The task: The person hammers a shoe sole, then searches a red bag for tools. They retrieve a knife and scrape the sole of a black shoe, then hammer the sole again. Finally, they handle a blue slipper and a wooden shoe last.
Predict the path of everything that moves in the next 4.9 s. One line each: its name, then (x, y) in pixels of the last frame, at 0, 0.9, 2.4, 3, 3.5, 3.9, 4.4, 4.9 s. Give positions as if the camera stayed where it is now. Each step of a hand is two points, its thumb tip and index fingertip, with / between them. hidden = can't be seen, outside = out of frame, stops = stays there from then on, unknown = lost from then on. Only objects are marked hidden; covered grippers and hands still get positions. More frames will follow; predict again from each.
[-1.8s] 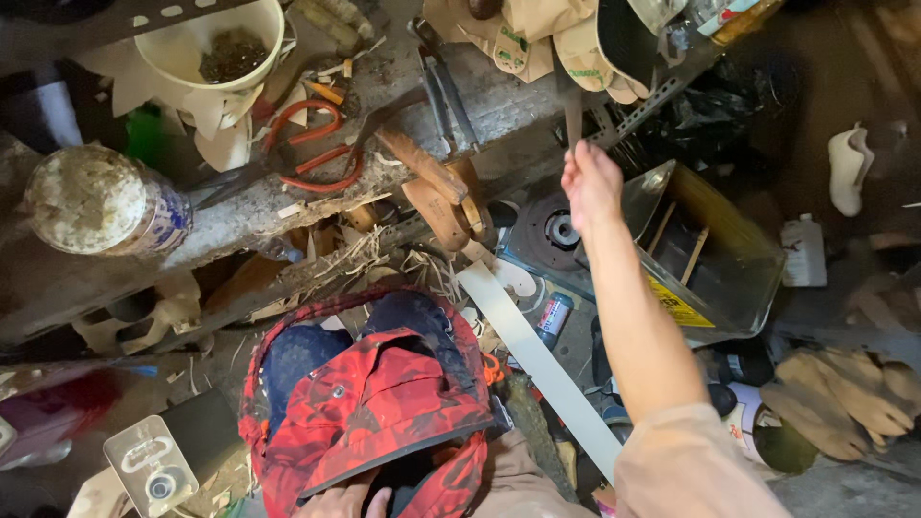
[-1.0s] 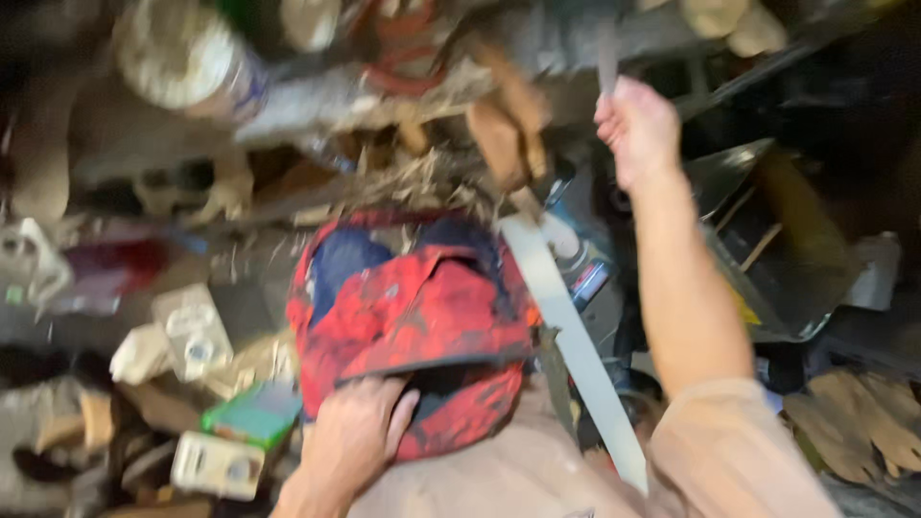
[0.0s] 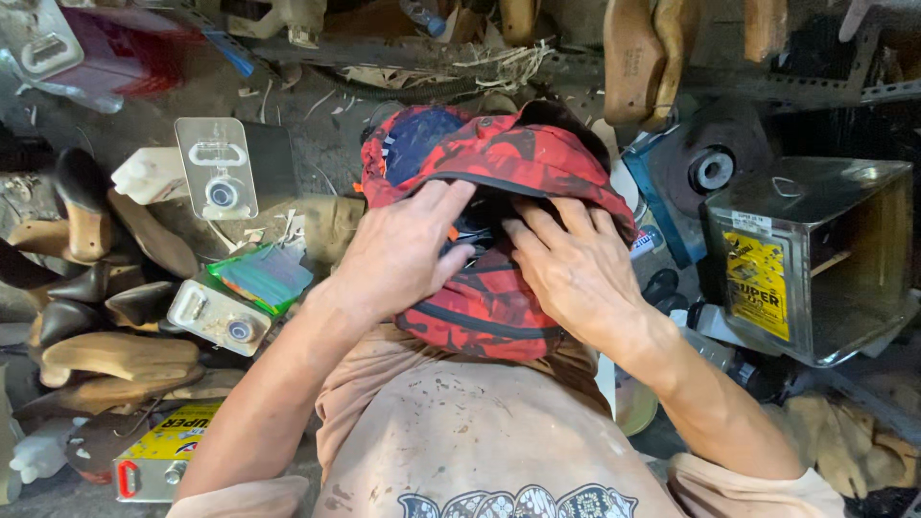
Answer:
left hand: (459, 254)/(475, 190) (447, 287)/(460, 270) (444, 246)/(432, 257) (440, 244)/(424, 253) (445, 249)/(433, 261) (457, 241)/(450, 253) (454, 231)/(446, 245) (466, 264)/(439, 275)
right hand: (514, 253)/(509, 228) (532, 245)/(519, 230) (510, 271)/(510, 270) (481, 269)/(488, 281) (514, 303)/(524, 316) (528, 261)/(535, 270) (536, 249)/(536, 258) (521, 282)/(523, 279)

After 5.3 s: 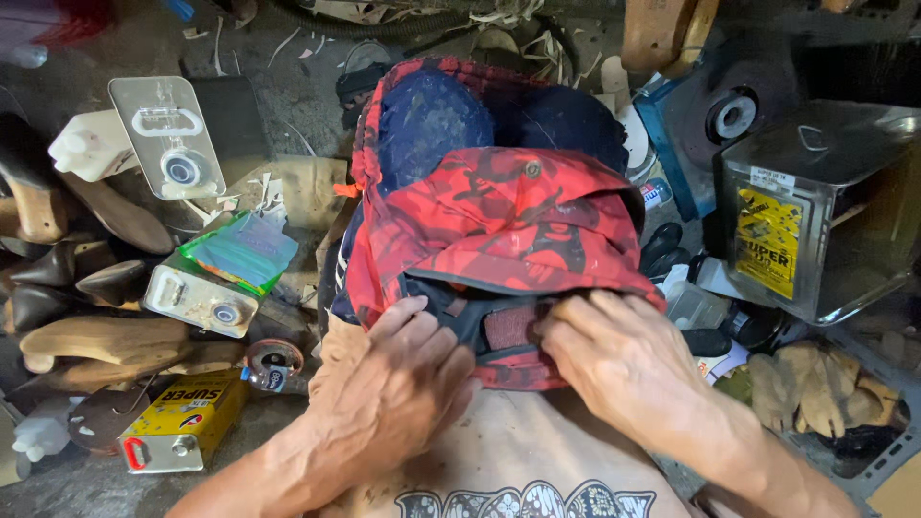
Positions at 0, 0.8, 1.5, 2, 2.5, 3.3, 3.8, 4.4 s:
red camouflage bag: (504, 245) (487, 230) (496, 229) (494, 223) (494, 215) (509, 201) (503, 208) (529, 197)
left hand: (485, 373)/(452, 375) (460, 344)/(452, 297) (472, 331)/(448, 286) (465, 322)/(445, 258) (451, 309)/(421, 261) (471, 271)/(437, 220) (471, 264)/(458, 177) (470, 169)/(491, 116)
right hand: (547, 344)/(548, 336) (511, 294)/(507, 281) (515, 313)/(497, 283) (521, 289)/(530, 297) (519, 279)/(520, 285) (538, 174)/(528, 180) (530, 256)/(548, 270) (592, 171)/(573, 152)

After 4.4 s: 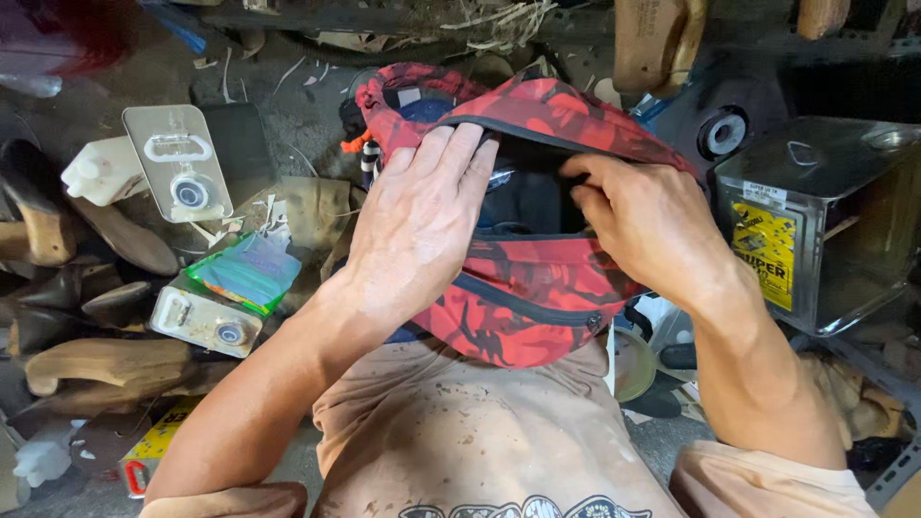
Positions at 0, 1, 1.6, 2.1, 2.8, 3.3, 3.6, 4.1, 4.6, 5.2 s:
red camouflage bag: (525, 216) (538, 262) (525, 271) (503, 248) (512, 245) (497, 258) (494, 277) (489, 324) (917, 475) (658, 197)
thin metal sharpening rod: hidden hidden hidden hidden hidden hidden hidden (127, 132) (120, 161) (247, 202)
left hand: (469, 191)/(488, 141) (530, 323)/(509, 293) (518, 382)/(500, 371) (505, 378)/(487, 370) (125, 60)/(153, 82) outside outside (158, 230)/(167, 228) (137, 234)/(155, 238) (232, 253)/(248, 260)
right hand: (585, 190)/(567, 172) (627, 252)/(610, 239) (623, 260)/(609, 269) (505, 285)/(513, 289) (498, 280)/(522, 275) (524, 315)/(513, 275) (550, 339)/(538, 302) (507, 478)/(475, 356) (839, 509)/(899, 499) (668, 214)/(674, 214)

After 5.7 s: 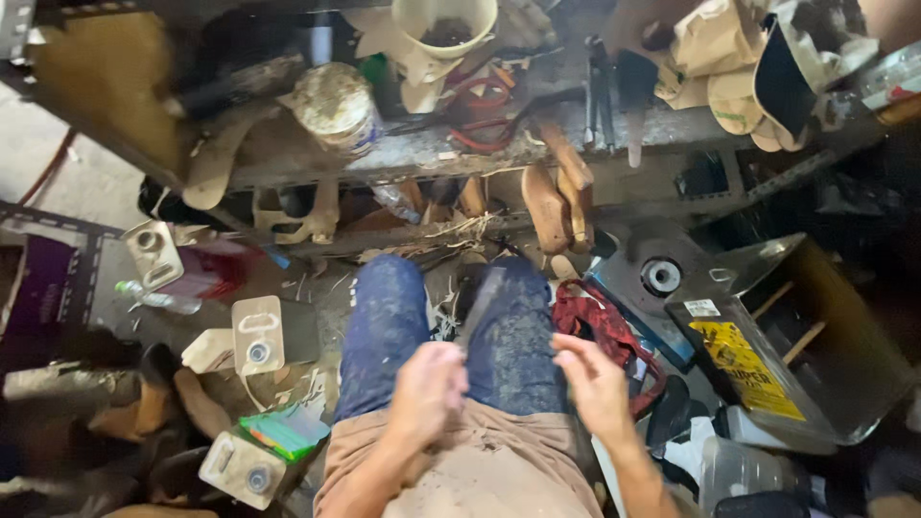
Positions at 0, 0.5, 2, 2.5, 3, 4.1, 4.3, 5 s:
thin metal sharpening rod: (472, 319) (441, 286) (445, 90) stops
black rubber sole: hidden hidden (193, 181) (181, 171) (196, 323) (339, 364) (353, 359) (393, 338)
white strip of scrap: hidden hidden hidden hidden (279, 375) (396, 448) (404, 442) (180, 379)
left hand: (454, 354)/(464, 361) (437, 364)/(440, 355) (201, 200)/(170, 176) (203, 202)/(164, 168) (268, 357)/(238, 362) (328, 449)/(337, 423) (324, 451)/(326, 411) (260, 422)/(226, 395)
right hand: (564, 356)/(557, 339) (453, 318)/(446, 310) unknown

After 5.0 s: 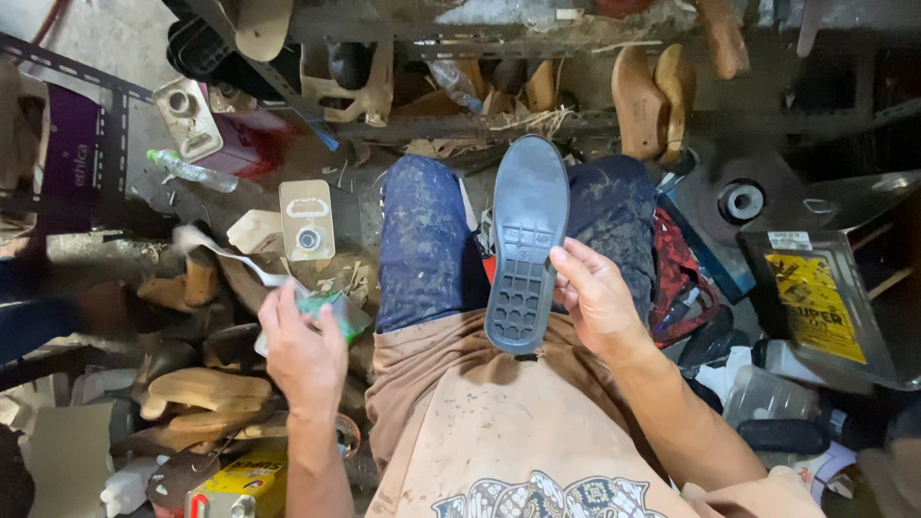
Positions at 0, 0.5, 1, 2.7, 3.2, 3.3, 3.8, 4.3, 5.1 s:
flat steel knife: (810, 26) (810, 26) (810, 26) (810, 26) (810, 26) (810, 26) (810, 26) (810, 26) outside
black rubber sole: (525, 245) (478, 249) (231, 234) outside outside outside outside outside hidden
black shoe on a wooden last: hidden hidden hidden hidden hidden hidden (899, 98) (576, 270) (521, 265)
left hand: (327, 312)/(292, 282) (474, 298)/(482, 265) (306, 251)/(303, 237) unknown
right hand: (549, 250)/(539, 235) (526, 261)/(518, 244) (580, 229)/(580, 203) unknown

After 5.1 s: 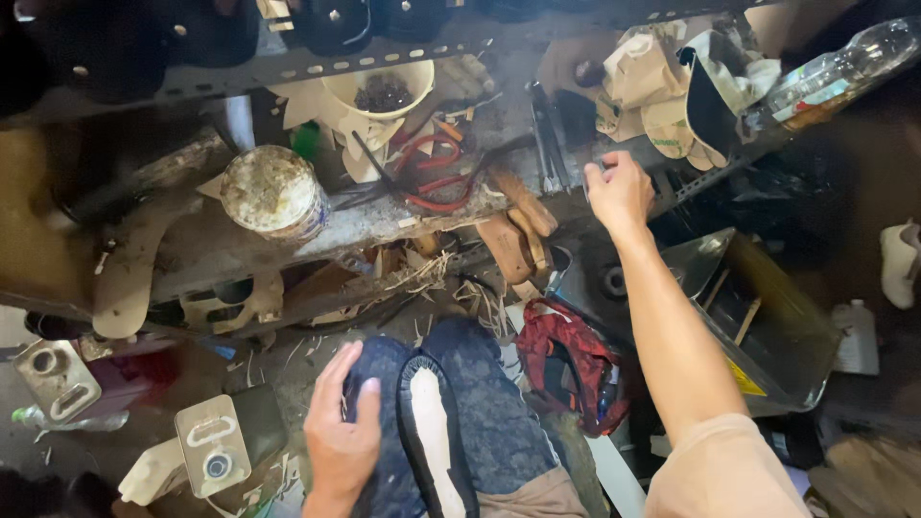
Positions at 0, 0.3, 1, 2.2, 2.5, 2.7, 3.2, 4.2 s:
flat steel knife: (589, 161) (597, 177) (604, 354) (603, 410) (600, 459) outside outside outside
thin metal sharpening rod: (373, 158) (373, 158) (373, 158) (366, 148) (413, 341) (431, 437) outside outside
dark flat sheet piece: (576, 118) (576, 118) (548, 224) (565, 129) (565, 129) (565, 129) hidden hidden
left hand: (368, 383)/(359, 351) (395, 369)/(397, 342) (571, 179)/(572, 178) (367, 179)/(374, 187) (395, 377)/(415, 363) (404, 472)/(415, 486) outside outside
right hand: (592, 166)/(605, 162) (591, 190)/(594, 191) (572, 409)/(562, 408) (594, 392)/(592, 379) (594, 385)/(584, 392) (586, 416)/(575, 409) outside outside

